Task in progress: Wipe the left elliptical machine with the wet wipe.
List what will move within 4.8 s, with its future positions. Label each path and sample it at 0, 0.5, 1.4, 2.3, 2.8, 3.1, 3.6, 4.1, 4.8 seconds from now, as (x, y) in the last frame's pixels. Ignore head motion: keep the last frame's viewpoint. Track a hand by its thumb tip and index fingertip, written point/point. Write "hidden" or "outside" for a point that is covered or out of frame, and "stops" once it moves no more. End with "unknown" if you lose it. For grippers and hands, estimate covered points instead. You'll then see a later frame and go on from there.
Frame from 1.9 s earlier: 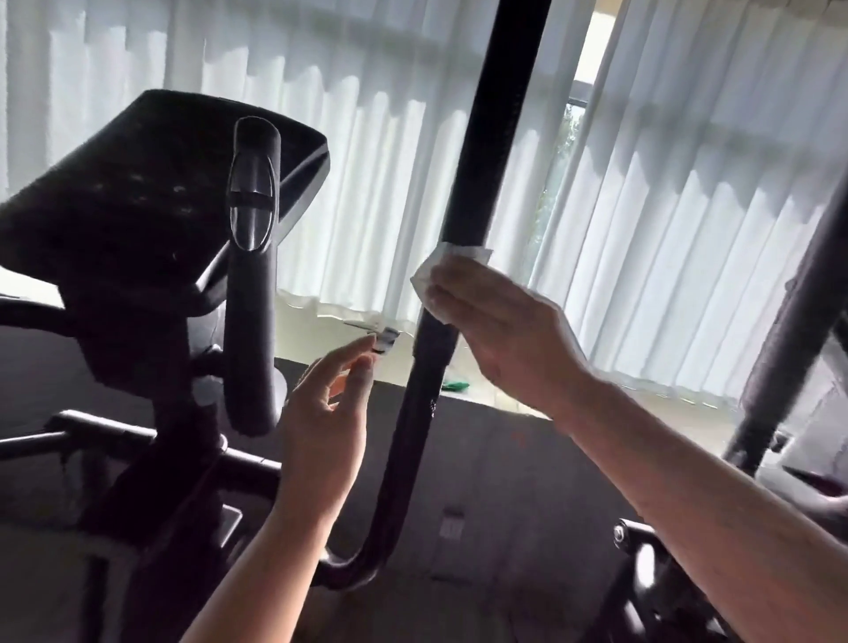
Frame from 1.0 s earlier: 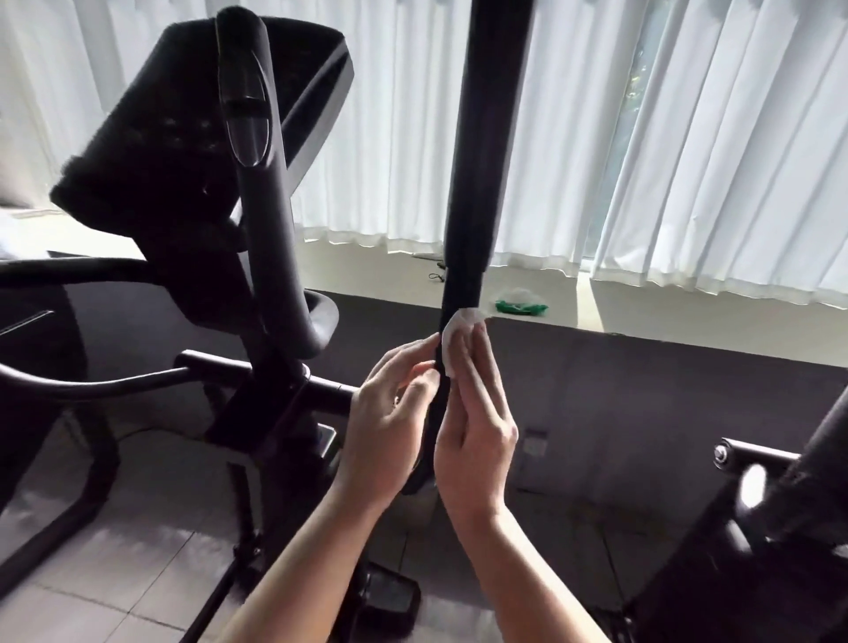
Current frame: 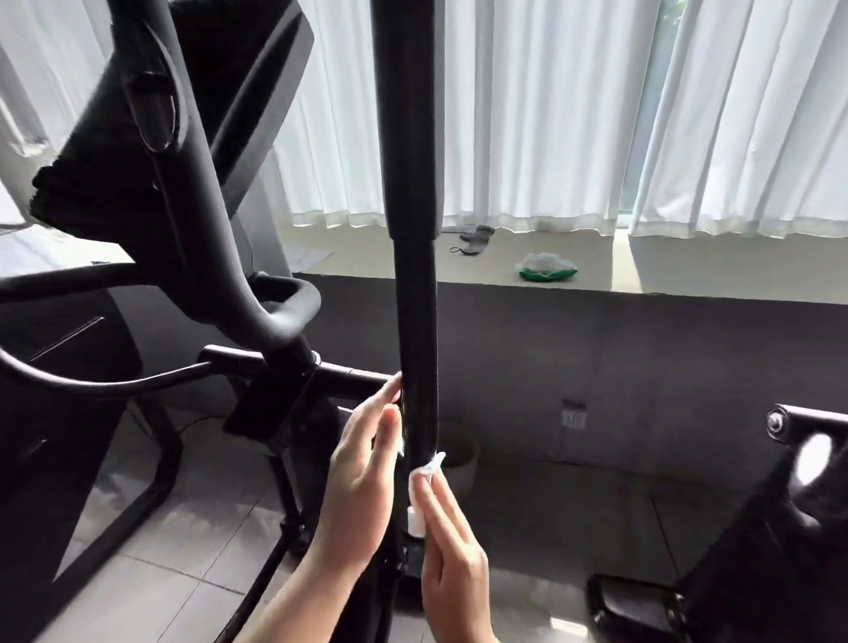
white wet wipe: (424, 484) (422, 406) (418, 468) (221, 93) (237, 255) (201, 50) (218, 259) (315, 305) (279, 292)
left hand: (398, 409)/(417, 372) (405, 423)/(414, 392) (402, 470)/(416, 449) (119, 260)/(112, 212) (134, 209)/(171, 176) (138, 208)/(177, 176) (193, 281)/(196, 240) (234, 314)/(193, 243) (232, 313)/(191, 240)
right hand: (427, 509)/(416, 470) (426, 439)/(422, 417) (423, 471)/(416, 454) (254, 111)/(232, 42) (277, 283)/(227, 241) (246, 102)/(211, 48) (260, 297)/(236, 280) (337, 339)/(319, 309) (298, 291)/(284, 284)

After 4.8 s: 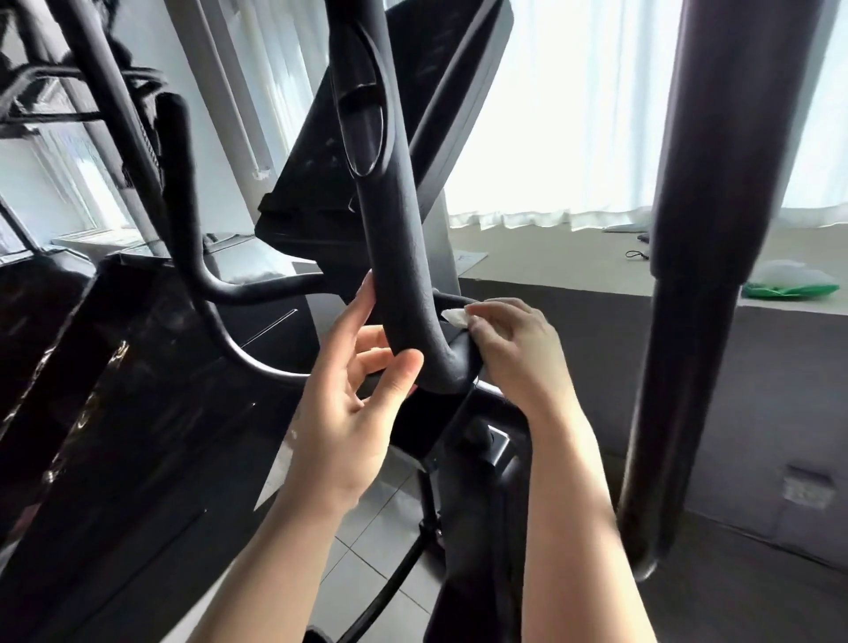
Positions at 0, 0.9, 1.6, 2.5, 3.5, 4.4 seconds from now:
white wet wipe: (456, 318) (398, 438) (456, 289) (464, 286) (451, 301) (410, 411)
left hand: (422, 361)/(387, 275) (375, 464)/(419, 414) (453, 296)/(459, 285) (461, 290)/(475, 286) (443, 319)/(445, 302) (398, 404)/(383, 365)
right hand: (476, 318)/(461, 309) (415, 460)/(391, 443) (407, 368)/(417, 326) (412, 377)/(409, 327) (414, 372)/(425, 324) (430, 375)/(414, 335)

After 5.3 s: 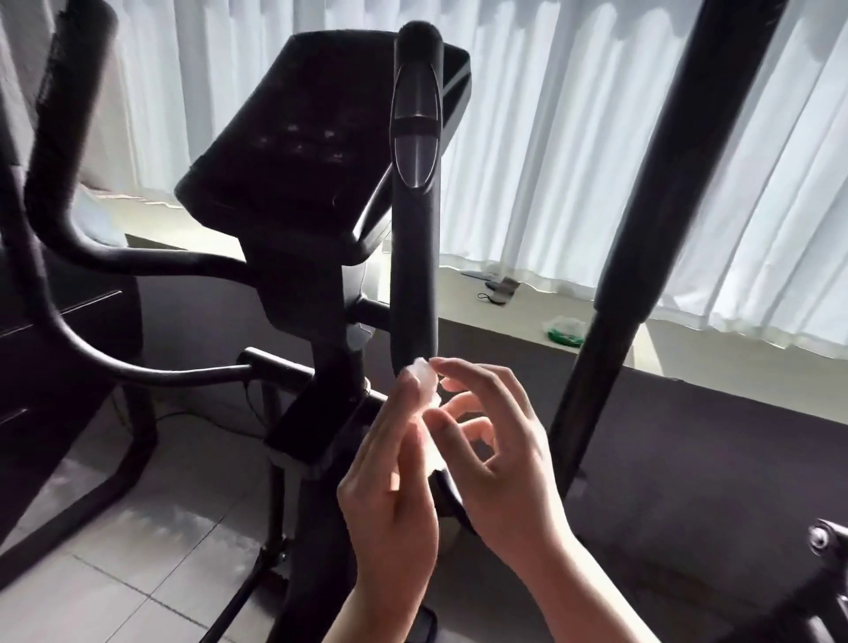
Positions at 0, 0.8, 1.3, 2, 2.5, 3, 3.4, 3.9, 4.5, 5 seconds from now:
white wet wipe: (423, 384) (411, 260) (421, 64) (373, 178) (402, 147) (444, 376) (475, 344) (470, 341) (438, 366) outside
left hand: (421, 421)/(416, 379) (371, 219)/(361, 165) (399, 218)/(387, 159) (364, 219)/(376, 172) (388, 214)/(366, 170) (430, 302)/(388, 233) (446, 297)/(406, 224) (407, 297)/(396, 237) (350, 400)/(370, 336) (498, 623)/(511, 593)
right hand: (425, 409)/(431, 362) (425, 259)/(425, 235) (430, 62)/(425, 53) (392, 179)/(381, 174) (440, 135)/(421, 114) (449, 374)/(446, 353) (445, 367)/(443, 353) (443, 375)/(444, 362) (425, 405)/(416, 396) (562, 639)/outside

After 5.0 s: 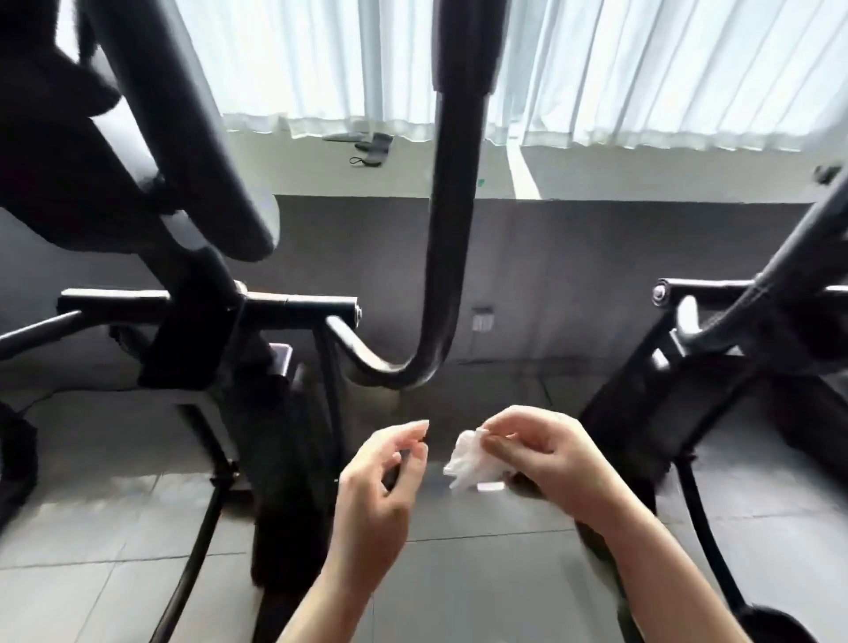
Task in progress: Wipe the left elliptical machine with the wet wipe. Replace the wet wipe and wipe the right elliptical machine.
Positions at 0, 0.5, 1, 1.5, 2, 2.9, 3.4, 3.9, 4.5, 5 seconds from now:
white wet wipe: (474, 460) (566, 313) (471, 289) (422, 278) (374, 241) (404, 170) (410, 172) (403, 170) stops
white wet wipe: hidden hidden hidden hidden hidden (450, 169) (450, 169) (450, 165) (450, 133) (439, 142)
left hand: (421, 449)/(428, 422) (564, 311)/(553, 314) (482, 293)/(467, 285) (431, 288)/(412, 279) (376, 249)/(370, 250) (402, 166)/(396, 168) (407, 172)/(400, 170) (449, 161)/(448, 167) (448, 132)/(445, 132) (426, 135)/(432, 132)
right hand: (477, 438)/(479, 446) (572, 310)/(570, 306) (473, 287)/(473, 281) (413, 276)/(410, 275) (368, 240)/(366, 238) (407, 170)/(408, 164) (450, 167)/(446, 164) (454, 163)/(452, 167) (453, 120)/(454, 118) (458, 155)/(457, 144)

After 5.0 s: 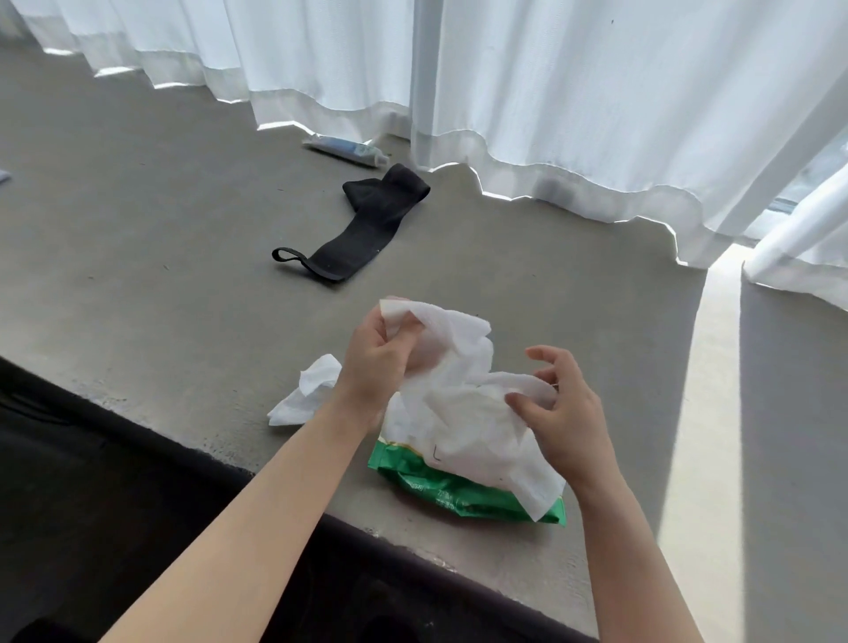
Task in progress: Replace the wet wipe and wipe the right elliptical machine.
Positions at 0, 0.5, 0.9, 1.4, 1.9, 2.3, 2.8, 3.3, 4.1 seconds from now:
white wet wipe: (444, 365) (312, 383) outside hidden hidden hidden outside hidden hidden
left hand: (419, 315)/(432, 320) (304, 304)/(317, 344) outside unknown
right hand: (511, 393)/(523, 352) (378, 396)/(394, 312) outside unknown

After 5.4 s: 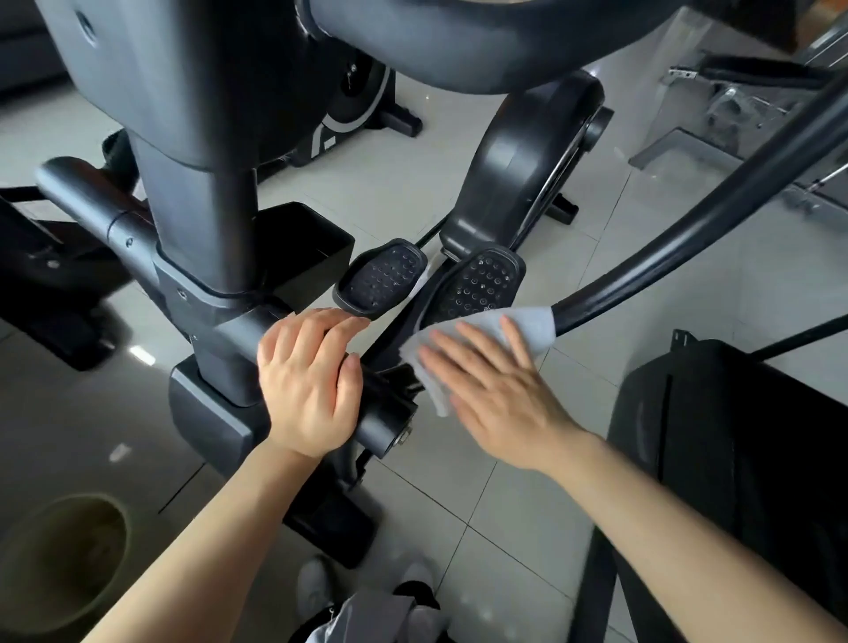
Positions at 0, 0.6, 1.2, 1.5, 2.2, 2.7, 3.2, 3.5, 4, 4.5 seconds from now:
white wet wipe: (477, 342) (666, 248) (629, 267) outside outside (644, 221) (636, 243) (477, 328) (490, 312) outside
left hand: (346, 340)/(360, 321) (349, 341)/(355, 318) (386, 354)/(380, 325) (532, 306)/(526, 267) (543, 174)/(600, 4) (575, 177)/(590, 58) (427, 348)/(424, 319) (353, 365)/(348, 327) (385, 276)/(382, 235) outside
right hand: (459, 386)/(427, 345) (599, 276)/(606, 282) (557, 303)/(571, 297) (739, 163)/(776, 125) outside (647, 280)/(656, 269) (616, 271)/(610, 282) (444, 346)/(435, 353) (528, 286)/(509, 314) (320, 8)/outside

